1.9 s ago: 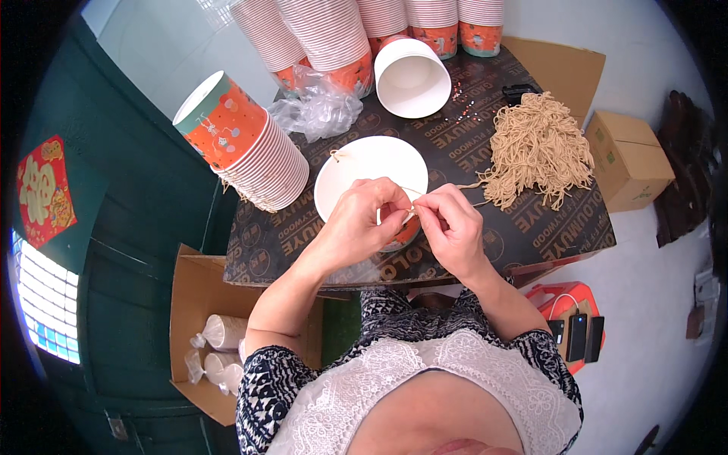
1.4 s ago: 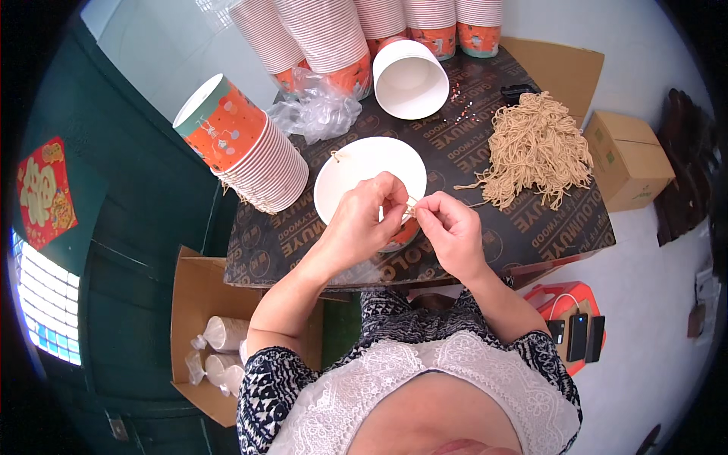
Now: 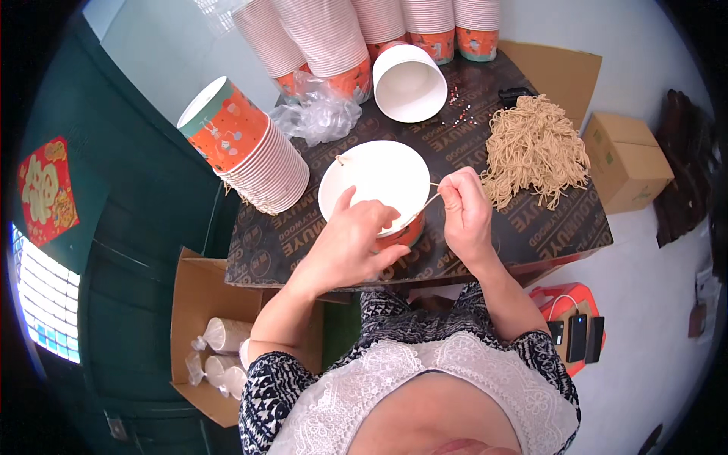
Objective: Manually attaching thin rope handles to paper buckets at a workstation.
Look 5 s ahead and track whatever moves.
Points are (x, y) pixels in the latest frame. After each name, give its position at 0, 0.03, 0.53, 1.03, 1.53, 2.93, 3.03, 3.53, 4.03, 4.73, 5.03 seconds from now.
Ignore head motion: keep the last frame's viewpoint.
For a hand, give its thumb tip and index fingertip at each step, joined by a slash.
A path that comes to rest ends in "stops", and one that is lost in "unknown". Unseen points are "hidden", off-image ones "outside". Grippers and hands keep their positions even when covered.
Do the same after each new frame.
orange paper bucket: (377, 193) (378, 192) (361, 185) (390, 187) (356, 221) (208, 97) (216, 112) (232, 119) (218, 123) stops
orange paper bucket: (409, 86) (409, 86) (409, 86) (409, 86) (409, 86) (409, 86) (409, 86) (409, 86) (409, 85) (399, 93) (390, 101)
thin tan rope handle: (430, 199) (431, 195) (306, 222) (335, 228) hidden hidden hidden hidden hidden hidden hidden
left hand: (388, 234)/(389, 228) (388, 236)/(390, 229) (332, 237)/(339, 213) (367, 262)/(357, 265) (378, 275)/(329, 238) (186, 80)/(160, 99) (197, 86)/(173, 100) (223, 107)/(192, 99) (381, 75)/(383, 64) (375, 76)/(389, 65) (363, 85)/(390, 74)
right hand: (439, 189)/(442, 190) (435, 190)/(438, 188) (413, 224)/(440, 160) (441, 215)/(455, 208) (390, 265)/(399, 250) (470, 197)/(462, 198) (469, 198)/(462, 199) (462, 207)/(458, 206) (452, 215)/(447, 214) (445, 222)/(445, 221) (446, 219)/(446, 218)

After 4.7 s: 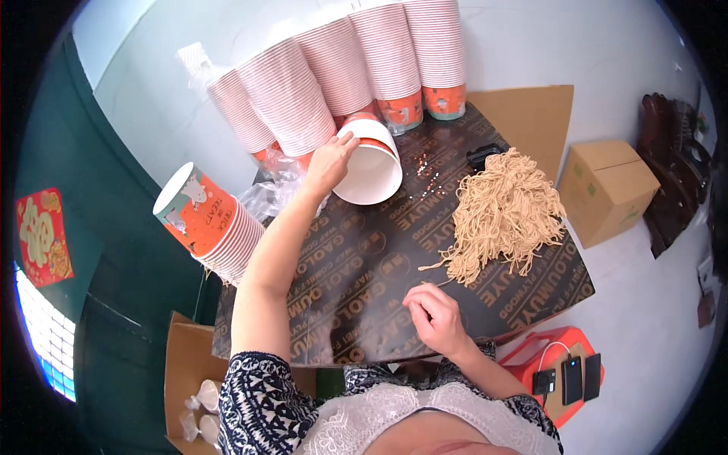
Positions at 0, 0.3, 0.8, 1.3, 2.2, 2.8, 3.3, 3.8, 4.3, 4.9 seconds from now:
orange paper bucket: (367, 171) (359, 180) (337, 224) (342, 278) (335, 294) (329, 300) (312, 304) stops
thin tan rope handle: hidden hidden hidden hidden (442, 281) (432, 283) (433, 315) (420, 325) (435, 304) (436, 300)
left hand: (343, 155)/(356, 142) (332, 166)/(358, 152) (308, 190)/(320, 178) (301, 255)/(305, 252) (272, 316)/(279, 313) (332, 342)/(325, 324) (290, 332)/(293, 318) (368, 343)/(364, 364) (315, 337)/(322, 349) (306, 337)/(315, 349)
right hand: (412, 304)/(412, 303) (413, 301)/(413, 301) (415, 298)/(414, 300) (421, 284)/(419, 284) (451, 267)/(454, 264) (402, 335)/(404, 331) (391, 340)/(394, 340) (382, 356)/(384, 354) (384, 313)/(387, 317) (378, 306)/(384, 308)

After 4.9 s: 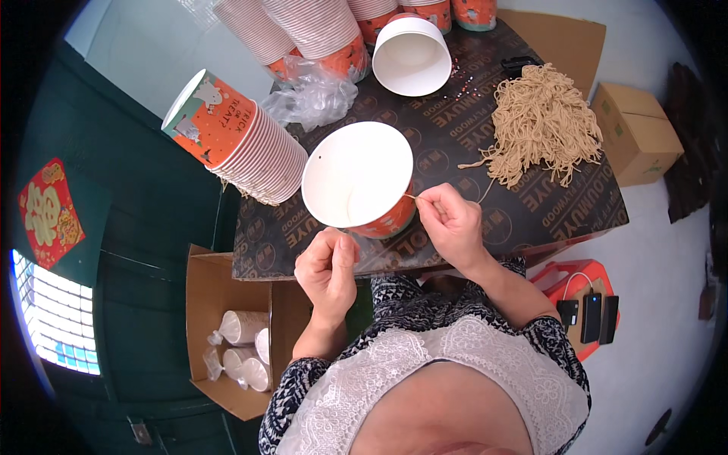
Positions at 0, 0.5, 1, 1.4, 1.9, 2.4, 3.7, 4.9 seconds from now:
thin tan rope handle: (481, 198) (474, 195) (474, 197) (470, 194) (416, 204) (408, 190) (416, 191) (411, 184)
left hand: (343, 237)/(351, 252) (363, 185)/(371, 157) (384, 194)/(379, 196) (401, 206)/(396, 213) (411, 198)/(411, 195) (416, 202)/(414, 197) (410, 199)/(408, 192) (401, 197)/(402, 180)
right hand: (418, 203)/(425, 205) (410, 198)/(416, 197) (413, 206)/(416, 202) (412, 215)/(410, 209) (426, 201)/(428, 200) (418, 187)/(415, 185) (422, 201)/(425, 194) (423, 189)/(418, 176)

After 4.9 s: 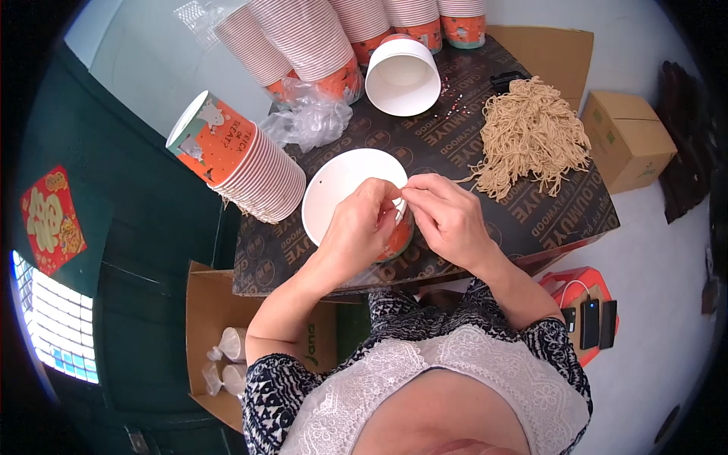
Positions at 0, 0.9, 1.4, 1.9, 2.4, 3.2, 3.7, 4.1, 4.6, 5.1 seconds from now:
thin tan rope handle: (402, 200) (401, 213) (399, 212) (402, 209) (397, 214) (398, 214) (397, 215) (405, 220) (406, 222) (414, 219)
left hand: (392, 213)/(394, 197) (386, 219)/(385, 210) (388, 216)/(384, 214) (382, 206)/(378, 209) (385, 213)/(383, 206) (391, 214)/(385, 208) (391, 218)/(391, 211) (390, 220)/(391, 217) (380, 223)/(383, 219) (313, 174)/(331, 162)
right hand: (413, 204)/(408, 192) (411, 211)/(401, 211) (405, 211)/(411, 209) (414, 226)/(415, 220) (408, 216)/(412, 213) (401, 211)/(403, 207) (399, 212)/(406, 204) (406, 213)/(412, 207) (424, 226)/(426, 222) (430, 223)/(432, 216)

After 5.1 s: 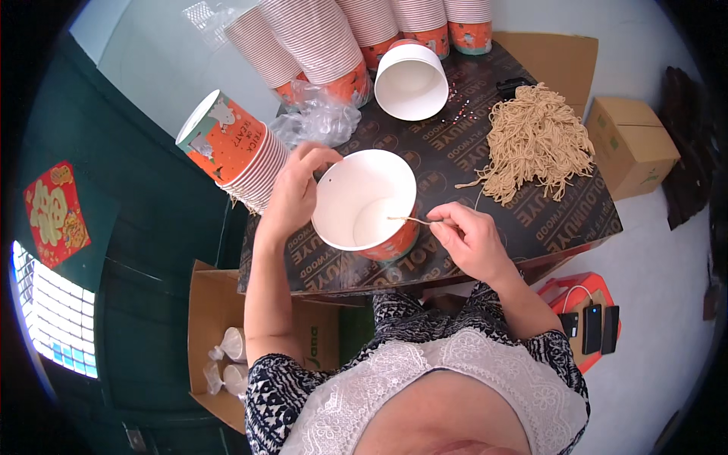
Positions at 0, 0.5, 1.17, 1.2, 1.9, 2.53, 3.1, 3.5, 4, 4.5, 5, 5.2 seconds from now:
orange paper bucket: (366, 205) (372, 188) (379, 188) stops
thin tan rope handle: (421, 221) (439, 191) (439, 171) (439, 173) (432, 180) (434, 182) (433, 179) (433, 178) (427, 179) stops
left hand: (321, 175)/(340, 163) (333, 226)/(333, 216) (411, 262)/(408, 244) (423, 268)/(414, 244) (428, 272)/(425, 275) (406, 255)/(405, 261) (405, 257)/(405, 261) (397, 257)/(397, 259) (367, 227)/(368, 231) (368, 228)/(371, 235) (368, 226)/(370, 230) (364, 214)/(366, 218)
right hand: (436, 225)/(438, 218) (457, 217)/(456, 226) (462, 177)/(453, 191) (462, 176)/(454, 191) (440, 240)/(429, 225) (444, 234)/(447, 237) (441, 232)/(448, 235) (431, 228)/(437, 230) (428, 226)/(430, 222) (424, 229)/(426, 230) (420, 225)/(424, 231) (418, 228)/(422, 231)

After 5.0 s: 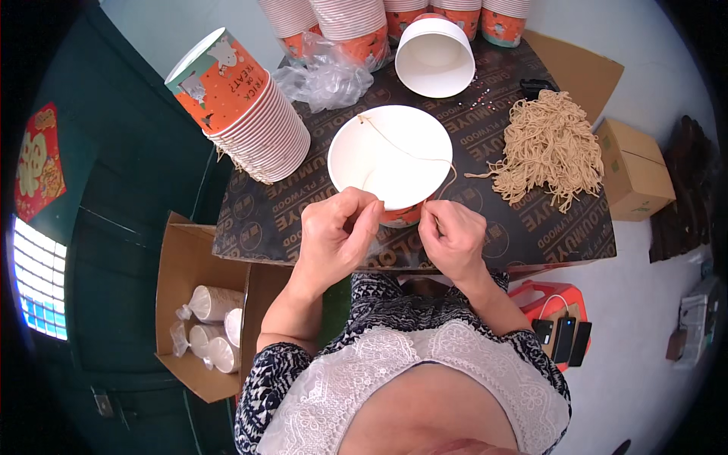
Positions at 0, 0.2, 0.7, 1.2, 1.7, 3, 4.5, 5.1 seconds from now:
thin tan rope handle: (441, 160) (440, 160) (447, 167) (442, 172) (440, 170) (436, 168) (353, 150) (423, 168)
left hand: (376, 204)/(376, 209) (374, 190)/(375, 195) (412, 224)/(402, 234) (410, 225)/(404, 232) (385, 224)/(384, 223) (408, 191)/(406, 191) (428, 181)/(428, 183) (422, 178)/(420, 172)
right hand: (427, 211)/(432, 218) (423, 213)/(428, 217) (424, 228)/(426, 223) (425, 233)/(429, 228) (436, 212)/(441, 214) (429, 202)/(436, 199) (430, 163)/(417, 151) (440, 180)/(435, 167)

